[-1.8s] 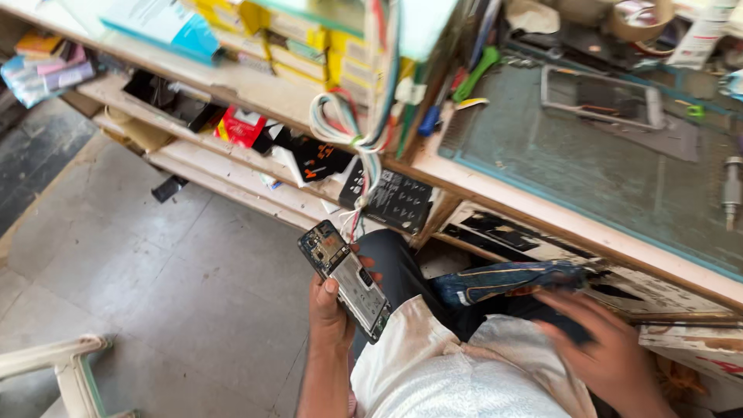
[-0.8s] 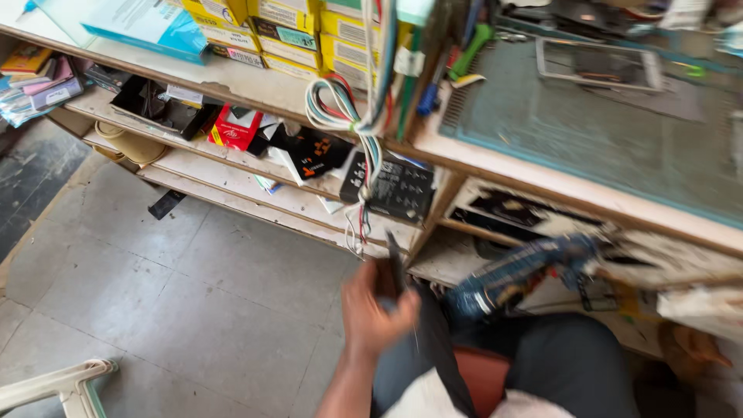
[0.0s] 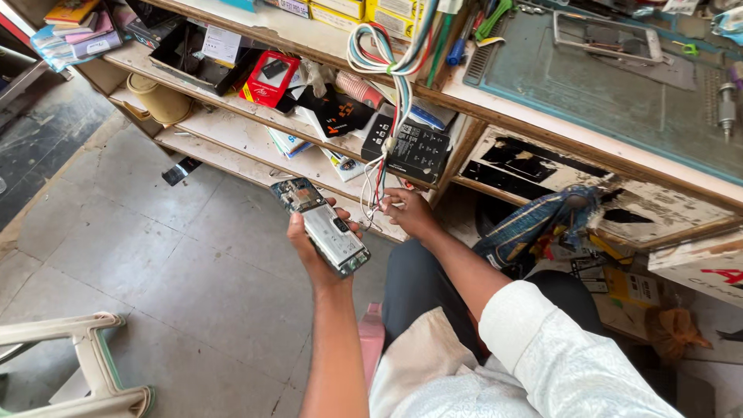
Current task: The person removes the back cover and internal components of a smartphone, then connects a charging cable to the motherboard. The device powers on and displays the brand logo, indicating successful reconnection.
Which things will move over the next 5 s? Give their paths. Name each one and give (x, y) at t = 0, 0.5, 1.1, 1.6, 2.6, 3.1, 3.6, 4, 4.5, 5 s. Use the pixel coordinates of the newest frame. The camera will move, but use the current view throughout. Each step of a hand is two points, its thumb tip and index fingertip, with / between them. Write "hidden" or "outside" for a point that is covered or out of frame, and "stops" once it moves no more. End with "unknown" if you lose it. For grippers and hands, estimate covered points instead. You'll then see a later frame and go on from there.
smartphone with back cover removed: (322, 226) (322, 226) (322, 224) (331, 213) (373, 221) (352, 222) (346, 219) (323, 223) (318, 224) (313, 220)
light blue charging cable: (382, 192) (386, 201) (386, 199) (401, 193) (414, 232) (430, 222) (472, 228) (418, 246) (409, 253) (411, 253)
left hand: (291, 217)/(329, 201) (288, 215)/(331, 199) (290, 214)/(330, 198) (318, 201)/(325, 202) (344, 197)/(386, 209) (318, 204)/(367, 204) (310, 206)/(360, 199) (287, 217)/(327, 188) (281, 218)/(319, 194) (290, 219)/(312, 192)
right hand: (384, 209)/(384, 194) (385, 212)/(391, 204) (394, 199)/(396, 184) (399, 200)/(404, 197) (412, 240)/(411, 222) (447, 222)/(445, 213) (495, 197)/(508, 186) (393, 258)/(396, 245) (383, 259)/(391, 251) (383, 256)/(393, 249)

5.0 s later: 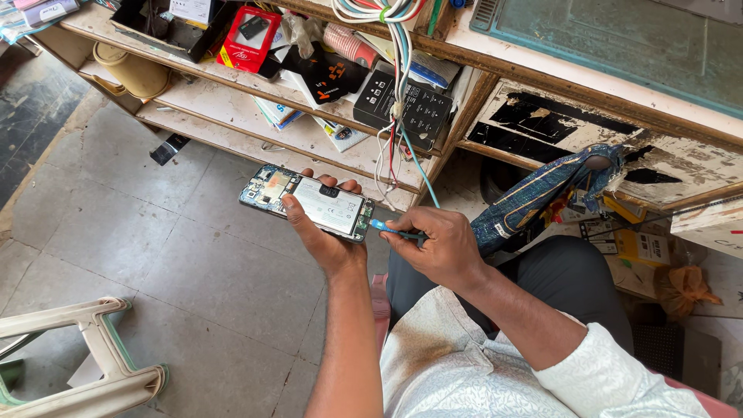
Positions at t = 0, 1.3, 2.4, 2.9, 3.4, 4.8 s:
smartphone with back cover removed: (309, 203) (372, 174) (386, 166) stops
light blue charging cable: (414, 231) (424, 239) stops
left hand: (285, 204)/(306, 174) (367, 181)/(355, 163) (358, 181)/(357, 160) (358, 183)/(358, 161) stops
right hand: (386, 236)/(396, 228) (423, 206)/(391, 208) (439, 188)/(397, 204) (439, 190)/(397, 205) stops

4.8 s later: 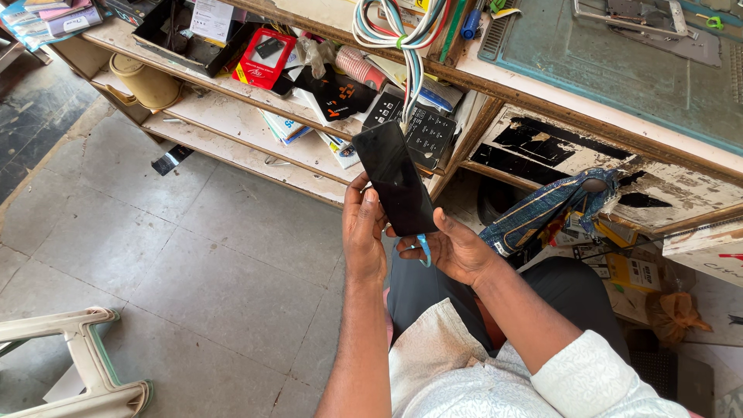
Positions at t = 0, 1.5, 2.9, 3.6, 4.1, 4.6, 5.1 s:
left hand: (370, 191)/(372, 173) (370, 191)/(373, 175) (369, 189)/(372, 173) (367, 188)/(373, 173) (369, 189)/(374, 174) (368, 189)/(375, 174) (385, 189)/(375, 170)
right hand: (442, 209)/(400, 216) (442, 208)/(399, 217) (441, 209)/(397, 216) (440, 209)/(398, 217) (441, 210)/(398, 215) (442, 210)/(398, 216) (421, 222)/(398, 217)

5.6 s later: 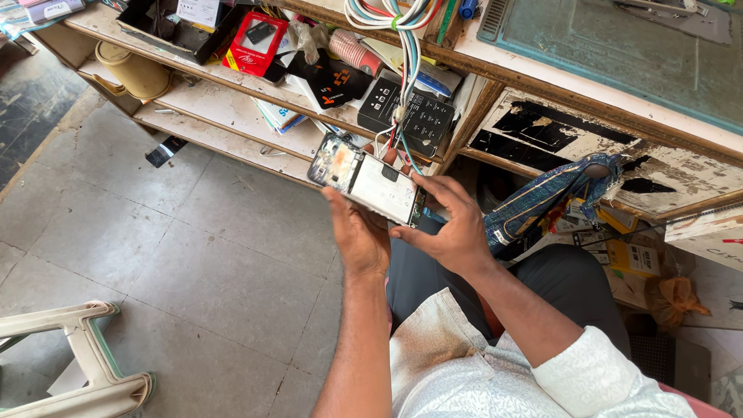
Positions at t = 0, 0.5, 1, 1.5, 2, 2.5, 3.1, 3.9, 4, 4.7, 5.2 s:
smartphone with back cover removed: (367, 181) (361, 189) (371, 176) (376, 171) (380, 177) (389, 177) (395, 186) (382, 187) (384, 187) (409, 181) (410, 183)
light blue charging cable: (434, 216) (429, 217) (433, 216) (427, 237) (431, 245) (419, 249) (427, 257) (412, 267) (416, 270) (413, 270) (407, 271)
left hand: (324, 193)/(363, 159) (369, 182)/(365, 154) (393, 194)/(371, 154) (414, 191)/(389, 169) (413, 205)/(393, 171) (420, 204)/(402, 174) (410, 213)/(402, 169) (381, 222)/(405, 180) (390, 220)/(409, 184) (430, 216)/(420, 177) (433, 217)/(415, 176)
right hand: (392, 237)/(414, 175) (385, 241)/(409, 175) (396, 230)/(411, 178) (424, 207)/(409, 219) (418, 191)/(409, 176) (415, 187)/(411, 180) (409, 192)/(405, 180) (389, 202)/(384, 164) (393, 199)/(388, 163) (427, 190)/(417, 167) (427, 192)/(418, 168)

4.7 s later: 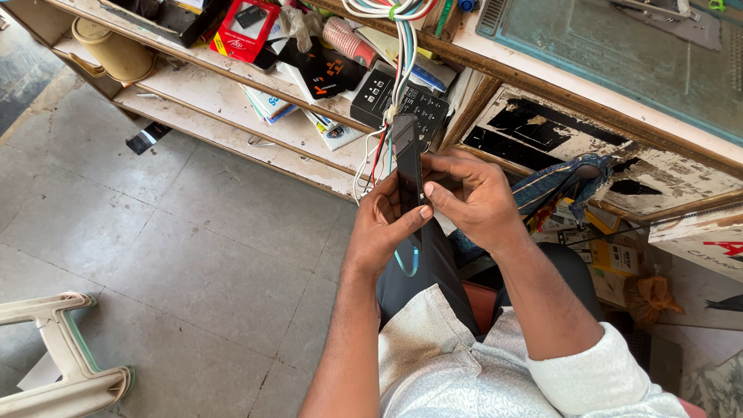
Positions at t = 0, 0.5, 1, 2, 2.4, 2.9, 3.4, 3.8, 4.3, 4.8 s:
left hand: (429, 212)/(419, 172) (432, 213)/(413, 171) (434, 216)/(409, 170) (432, 215)/(403, 167) stops

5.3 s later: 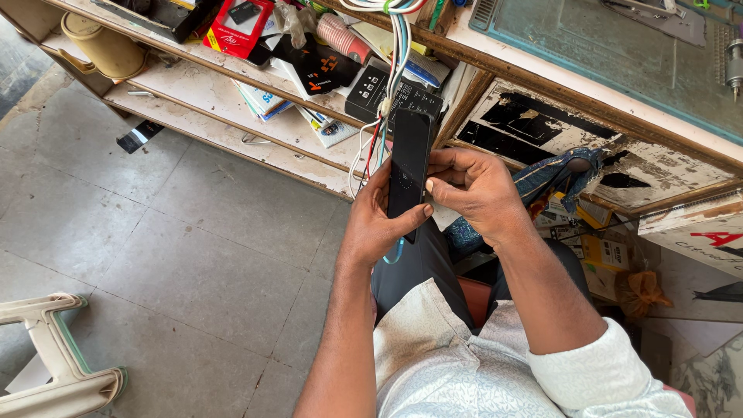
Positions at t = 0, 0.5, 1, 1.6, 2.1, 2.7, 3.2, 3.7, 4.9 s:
smartphone with back cover removed: (407, 175) (408, 174) (408, 175) (408, 174) (403, 168) (379, 158) (381, 156) (384, 154) (392, 153)
light blue charging cable: (396, 257) (396, 257) (396, 257) (396, 256) (395, 252) (388, 244) hidden hidden (397, 235)
left hand: (432, 212)/(395, 159) (432, 211)/(396, 159) (431, 212)/(396, 160) (432, 212)/(395, 158) (429, 202)/(390, 158) (413, 181)/(367, 150) (417, 180)/(366, 149) (419, 179)/(368, 145) (382, 160)/(373, 143)
right hand: (427, 184)/(422, 162) (427, 184)/(422, 162) (428, 183)/(422, 161) (428, 184)/(422, 162) (426, 182)/(416, 158) (415, 184)/(405, 168) (417, 183)/(407, 172) stops

